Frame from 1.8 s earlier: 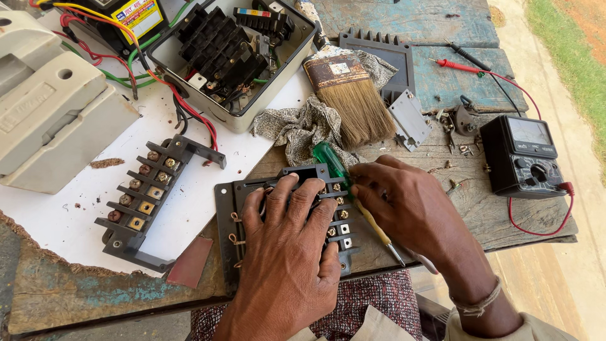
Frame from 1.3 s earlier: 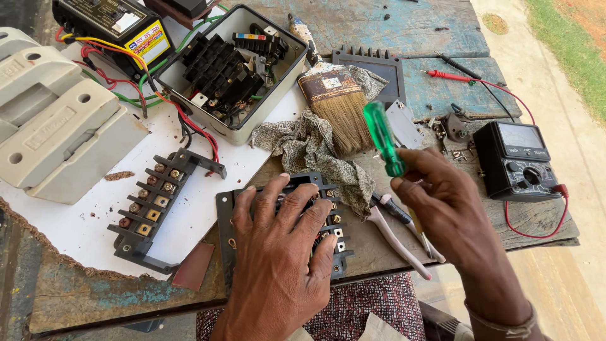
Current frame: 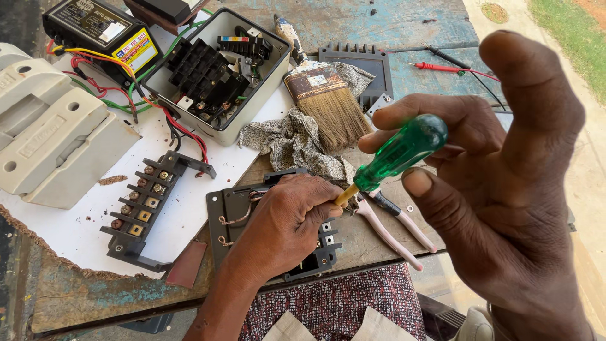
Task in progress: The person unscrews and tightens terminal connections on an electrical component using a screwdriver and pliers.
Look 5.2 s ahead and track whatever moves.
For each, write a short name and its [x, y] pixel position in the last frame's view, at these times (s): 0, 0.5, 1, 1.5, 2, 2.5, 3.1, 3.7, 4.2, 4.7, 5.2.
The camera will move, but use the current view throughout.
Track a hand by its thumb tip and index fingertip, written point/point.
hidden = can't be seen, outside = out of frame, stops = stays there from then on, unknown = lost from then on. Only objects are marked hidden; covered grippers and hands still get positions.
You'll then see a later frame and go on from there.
green-handled screwdriver: [369, 177] [357, 186] [378, 178] [374, 189] [373, 190] [375, 188] [374, 186] [370, 191] [370, 196] [369, 189] [360, 200]
left hand: [338, 213]/[344, 201] [343, 215]/[345, 204] [345, 217]/[343, 203] [327, 200]/[335, 190] [326, 283]/[313, 195] [323, 285]/[316, 205] [323, 283]/[316, 215] [323, 284]/[318, 220] [326, 286]/[308, 205] [324, 287]/[310, 204] [328, 285]/[311, 197]
right hand: [414, 203]/[463, 98] [375, 197]/[384, 137] [399, 181]/[423, 137] [365, 176]/[381, 107] [373, 187]/[378, 122] [380, 177]/[398, 129] [388, 170]/[426, 126] [388, 192]/[411, 138] [364, 173]/[398, 112] [369, 179]/[382, 130] [386, 173]/[404, 204]

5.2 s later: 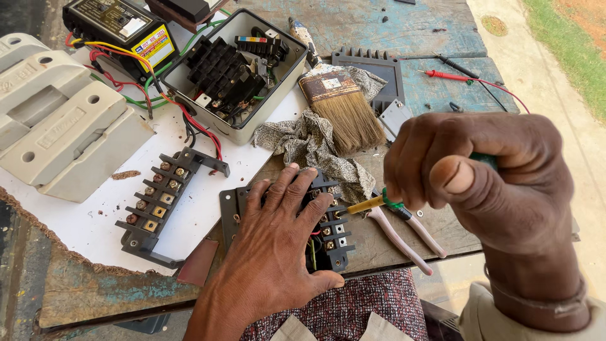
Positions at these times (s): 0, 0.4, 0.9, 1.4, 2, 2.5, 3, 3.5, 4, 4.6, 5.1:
green-handled screwdriver: [394, 198] [397, 187] [392, 175] [393, 187] [379, 173] [375, 172] [359, 177] [365, 172] [369, 176] [354, 171] [348, 176]
left hand: [339, 284]/[325, 196] [336, 280]/[318, 182] [339, 279]/[317, 184] [337, 280]/[318, 184] [336, 282]/[316, 192] [336, 280]/[317, 191] stops
right hand: [425, 172]/[434, 203] [497, 118]/[453, 169] [495, 99]/[447, 151] [509, 110]/[459, 160] [422, 87]/[400, 151] [460, 96]/[421, 149] [407, 70]/[398, 136] [407, 50]/[406, 133] [408, 76]/[407, 140] [408, 96]/[415, 147] [401, 118]/[412, 158]

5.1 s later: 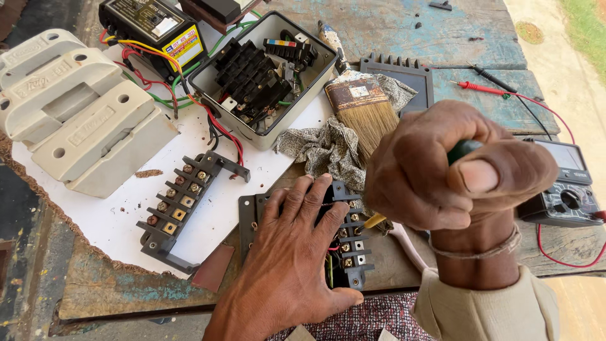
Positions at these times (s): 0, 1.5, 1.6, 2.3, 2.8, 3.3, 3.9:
green-handled screwdriver: [393, 208] [402, 204] [402, 197] [390, 205] [391, 207] [388, 212] [371, 203]
right hand: [467, 157]/[464, 192] [492, 154]/[483, 191] [455, 91]/[460, 163] [453, 148]/[433, 201] [461, 136]/[460, 193] [451, 113]/[461, 182] [406, 132]/[436, 182]

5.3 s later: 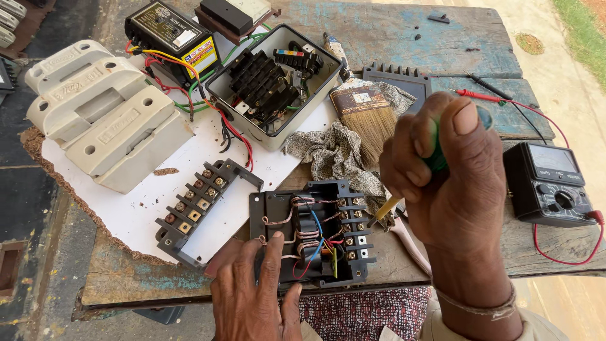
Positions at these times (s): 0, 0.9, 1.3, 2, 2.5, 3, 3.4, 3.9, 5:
green-handled screwdriver: [412, 182] [495, 193] [504, 167] [422, 159] [426, 158] [403, 163] [414, 167] [402, 161] [416, 172]
black relay with copper coils and terminals: [311, 237] [337, 202] [381, 190] [381, 203] [395, 200] [386, 197] [388, 196] [386, 195] [394, 194]
pink-handled pliers: [405, 229] [405, 229] hidden hidden hidden [414, 214] [436, 215] [452, 196] outside
left hand: [299, 294]/[273, 234] [315, 259]/[337, 205] [396, 239]/[387, 196] [402, 177]/[396, 156] [422, 172]/[410, 153] [404, 180]/[404, 159] [415, 183]/[416, 160] [407, 176]/[406, 157] [415, 193]/[415, 168]
right hand: [471, 111]/[427, 158] [565, 137]/[496, 169] [574, 121]/[492, 160] [481, 119]/[421, 132] [488, 140]/[441, 128] [425, 251]/[443, 213] [457, 249]/[462, 227] [463, 249]/[442, 207] [588, 165]/outside

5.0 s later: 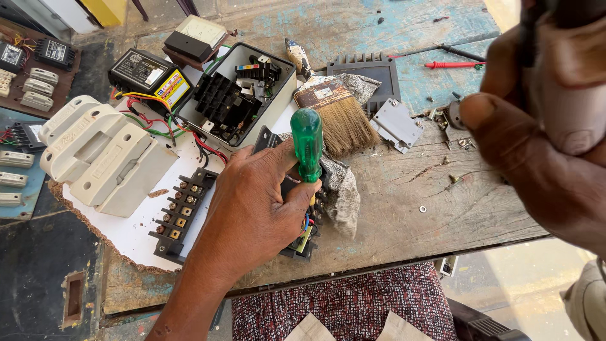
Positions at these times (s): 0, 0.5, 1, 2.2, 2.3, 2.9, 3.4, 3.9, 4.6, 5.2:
green-handled screwdriver: [310, 170] [309, 176] [316, 177] [217, 198] [214, 212] [209, 244] [213, 235] [211, 222] [364, 194] [386, 185]
black relay with copper coils and terminals: [292, 194] [291, 196] [292, 198] [282, 216] [282, 216] [288, 231] [288, 223] stops
pink-handled pliers: [563, 62] [372, 98] [362, 131] [417, 188] [413, 187] [406, 188] [406, 188] [406, 188] [413, 183] [414, 184]
left hand: [312, 189]/[307, 167] [315, 191]/[312, 172] [320, 196]/[318, 179] [235, 207]/[228, 193] [233, 217]/[229, 204] [232, 244]/[225, 230] [238, 237]/[234, 220] [231, 226]/[235, 206] [383, 232]/[379, 221] [381, 222]/[390, 193]
right hand: [435, 137]/[447, 52] [403, 163]/[380, 75] [415, 161]/[359, 60] [431, 222]/[439, 178] [430, 221]/[434, 177] [347, 251]/[347, 222] [352, 236]/[348, 213] [390, 222]/[388, 213] [440, 204]/[446, 190] [424, 220]/[434, 182]

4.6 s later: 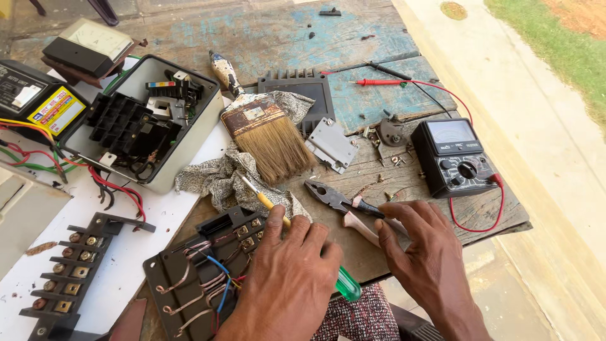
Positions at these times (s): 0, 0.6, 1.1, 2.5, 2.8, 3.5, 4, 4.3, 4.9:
green-handled screwdriver: [301, 238] [330, 219] [308, 221] stops
pink-handled pliers: [353, 210] [355, 213] [338, 219] [338, 219] [338, 219] [338, 219] [338, 219] [338, 219] [343, 242]
wide paintbrush: [255, 119] [255, 119] [255, 119] [255, 119] [247, 118] [261, 99] stops
patterned rag: [232, 180] [232, 180] [232, 180] [232, 180] [215, 170] [268, 158] [270, 158] [227, 164] [249, 174]
grey metal plate: [331, 145] [331, 145] [331, 141] [352, 197] [352, 197] [358, 194] [347, 200] [347, 200] [352, 200]
small white contact bar with metal tabs: hidden hidden hidden [320, 144] [320, 144] [320, 144] [312, 156] [333, 167] [339, 170]
left hand: [326, 267]/[322, 253] [324, 253]/[332, 219] [322, 239]/[335, 204] [308, 202]/[331, 161] [277, 189]/[301, 153] [229, 147]/[237, 131] [247, 165]/[244, 143] [281, 202]/[289, 168] [322, 281]/[352, 225]
right hand: [381, 229]/[385, 214] [367, 246]/[374, 206] [340, 166]/[353, 124] [386, 203]/[387, 189] [401, 208]/[402, 200] [369, 206]/[372, 189] [323, 164]/[315, 140] [347, 176]/[338, 154] [358, 215]/[364, 180]

